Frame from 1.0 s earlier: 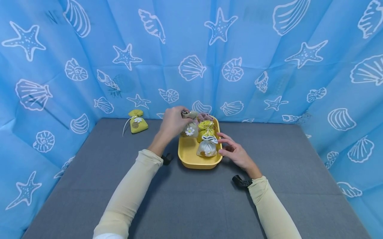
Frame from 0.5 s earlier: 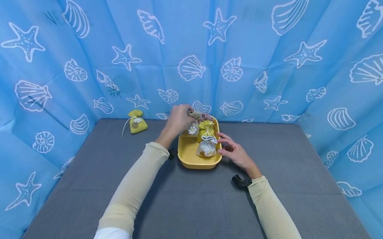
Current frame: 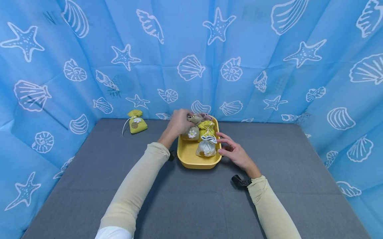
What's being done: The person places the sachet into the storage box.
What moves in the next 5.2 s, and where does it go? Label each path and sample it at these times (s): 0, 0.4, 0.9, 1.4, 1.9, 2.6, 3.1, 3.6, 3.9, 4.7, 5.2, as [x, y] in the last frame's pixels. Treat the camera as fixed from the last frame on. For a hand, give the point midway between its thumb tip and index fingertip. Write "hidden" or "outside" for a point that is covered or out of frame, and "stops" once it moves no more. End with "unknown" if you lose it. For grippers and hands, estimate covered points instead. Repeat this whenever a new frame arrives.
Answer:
yellow-green sachet with white flower: [137, 123] [137, 123] [137, 123] [137, 123] [138, 118] [138, 122] [140, 125] [141, 127] [146, 123] [172, 121] [187, 133]
left hand: [198, 121] [197, 125] [193, 118] [163, 105] [148, 112] [139, 115] [139, 116] [143, 120] [148, 116] [174, 113] [192, 124]

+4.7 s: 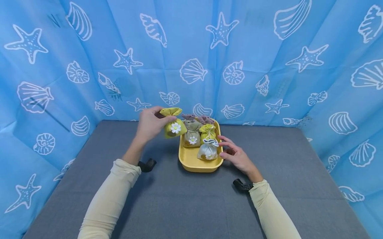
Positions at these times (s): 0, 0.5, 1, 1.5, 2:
yellow-green sachet with white flower: [174, 124] [190, 136] [193, 144] [194, 154] [193, 152]
left hand: [177, 116] [194, 127] [199, 137] [201, 147] [199, 145]

